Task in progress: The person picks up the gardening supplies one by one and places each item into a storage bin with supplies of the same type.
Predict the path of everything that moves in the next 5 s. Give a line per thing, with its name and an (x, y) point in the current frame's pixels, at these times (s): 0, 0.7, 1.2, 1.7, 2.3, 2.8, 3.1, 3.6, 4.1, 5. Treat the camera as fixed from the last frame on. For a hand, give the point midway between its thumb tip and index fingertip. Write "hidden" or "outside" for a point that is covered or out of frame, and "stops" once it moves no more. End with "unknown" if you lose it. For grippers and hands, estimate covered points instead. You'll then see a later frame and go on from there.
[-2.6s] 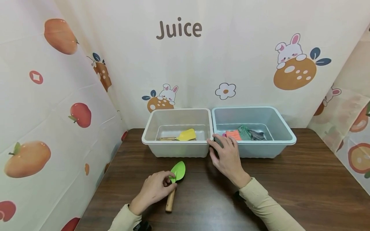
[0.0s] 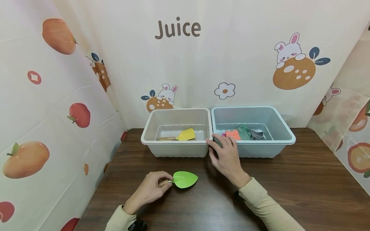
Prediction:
green trowel with wooden handle: (175, 180) (175, 180) (175, 179) (174, 178) (174, 177) (172, 175) (171, 174) (169, 170) (167, 169) (166, 161)
left hand: (172, 184) (172, 183) (172, 183) (170, 182) (171, 182) (170, 179) (168, 178) (167, 175) (164, 173) (163, 165)

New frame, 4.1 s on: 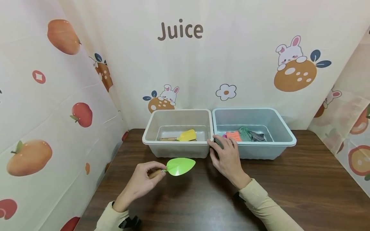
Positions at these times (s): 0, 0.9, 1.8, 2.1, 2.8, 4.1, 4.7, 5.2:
green trowel with wooden handle: (168, 169) (167, 161) (164, 149) (163, 146) (166, 139) (169, 131) (170, 128) (173, 128)
left hand: (165, 173) (164, 165) (160, 153) (160, 149) (163, 142) (166, 134) (168, 131) (170, 129)

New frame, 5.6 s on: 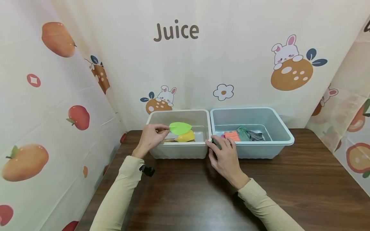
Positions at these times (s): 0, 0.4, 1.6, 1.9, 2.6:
green trowel with wooden handle: (171, 129) (173, 133) (176, 138) stops

